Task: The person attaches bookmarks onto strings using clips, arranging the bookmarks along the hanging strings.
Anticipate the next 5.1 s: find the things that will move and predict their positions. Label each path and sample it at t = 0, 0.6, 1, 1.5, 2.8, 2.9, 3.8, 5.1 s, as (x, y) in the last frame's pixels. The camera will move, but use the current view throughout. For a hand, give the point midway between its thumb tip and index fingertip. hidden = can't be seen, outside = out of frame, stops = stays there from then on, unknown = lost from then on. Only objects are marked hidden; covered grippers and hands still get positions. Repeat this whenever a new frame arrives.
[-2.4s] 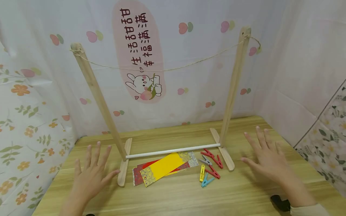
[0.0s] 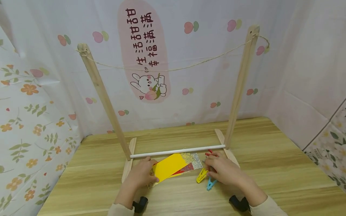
yellow bookmark: (170, 166) (167, 170) (169, 172) (168, 176) (161, 179) (159, 179) (145, 167) (118, 127)
yellow clip: (202, 175) (203, 173) (204, 166) (205, 162) (206, 157) (204, 157) (183, 150) (137, 118)
left hand: (160, 174) (155, 176) (157, 178) (157, 182) (148, 184) (146, 184) (132, 177) (110, 145)
right hand: (210, 174) (207, 173) (205, 164) (207, 160) (207, 154) (206, 154) (184, 148) (137, 114)

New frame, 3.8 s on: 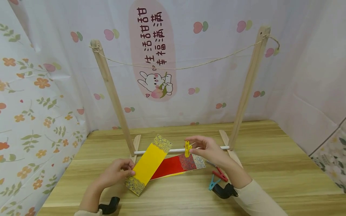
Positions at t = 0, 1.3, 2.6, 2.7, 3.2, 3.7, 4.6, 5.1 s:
yellow bookmark: (149, 164) (125, 123) (119, 98) (119, 98) (119, 95) (119, 94) (119, 95) (119, 98)
yellow clip: (188, 149) (144, 114) (124, 63) (121, 59) (114, 49) (116, 51) (114, 59) (113, 63)
left hand: (136, 173) (116, 140) (114, 118) (114, 118) stops
right hand: (189, 147) (145, 111) (123, 58) (121, 52) (113, 40) (115, 41) (112, 50) (116, 50)

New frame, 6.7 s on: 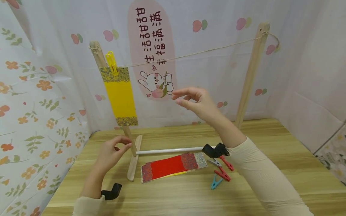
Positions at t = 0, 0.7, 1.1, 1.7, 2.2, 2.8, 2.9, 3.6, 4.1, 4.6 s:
left hand: (133, 143) (153, 153) (161, 160) (163, 163) (161, 168) (161, 171) (161, 172) (161, 171) (159, 169) (158, 168)
right hand: (176, 97) (210, 120) (218, 133) (215, 150) (213, 159) (213, 169) (214, 170) (217, 166) (213, 159) (214, 158)

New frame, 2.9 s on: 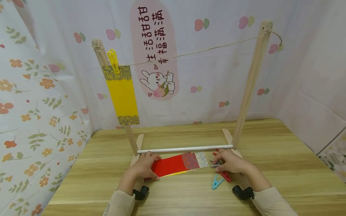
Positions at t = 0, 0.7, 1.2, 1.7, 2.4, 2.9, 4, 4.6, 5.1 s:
red bookmark: (170, 166) (170, 167) (169, 170) (168, 170) (164, 165) (162, 162) (148, 137) (141, 125) (140, 116)
gray clip: (216, 165) (216, 162) (217, 160) (216, 158) (214, 157) (208, 158) (184, 136) (163, 124) (153, 105)
left hand: (162, 171) (162, 170) (160, 168) (159, 167) (155, 163) (151, 162) (136, 145) (130, 135) (131, 128)
right hand: (216, 170) (218, 166) (215, 159) (215, 158) (214, 156) (208, 157) (184, 135) (164, 121) (155, 102)

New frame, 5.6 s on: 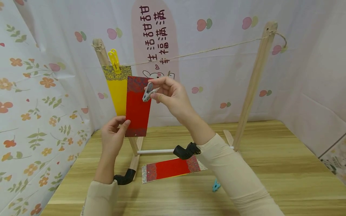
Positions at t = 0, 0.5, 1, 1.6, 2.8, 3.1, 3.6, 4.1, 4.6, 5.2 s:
red bookmark: (138, 108) (138, 103) (139, 101) (139, 101) (141, 99) (141, 100) (140, 99) (144, 102) stops
gray clip: (148, 92) (141, 76) (138, 67) (142, 56) (140, 60) (140, 63) (139, 63) (138, 67) stops
left hand: (130, 121) (131, 116) (132, 114) (135, 114) (137, 113) (136, 113) (135, 112) (138, 114) (136, 121) (142, 132)
right hand: (151, 88) (145, 73) (142, 63) (143, 50) (139, 51) (140, 54) (138, 54) (137, 55) (151, 67) (177, 99)

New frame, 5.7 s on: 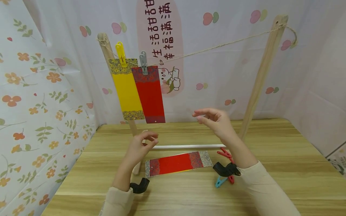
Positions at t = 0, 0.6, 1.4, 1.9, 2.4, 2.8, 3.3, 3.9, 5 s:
red clip: (225, 153) (225, 153) (225, 153) (223, 153) (223, 155) (225, 154) (224, 151) (220, 150) (216, 148)
left hand: (160, 139) (170, 151) (169, 160) (168, 164) (168, 168) (167, 169) (167, 169) (166, 166) (163, 163)
right hand: (198, 115) (216, 128) (222, 145) (221, 153) (223, 158) (224, 159) (223, 155) (219, 151) (216, 146)

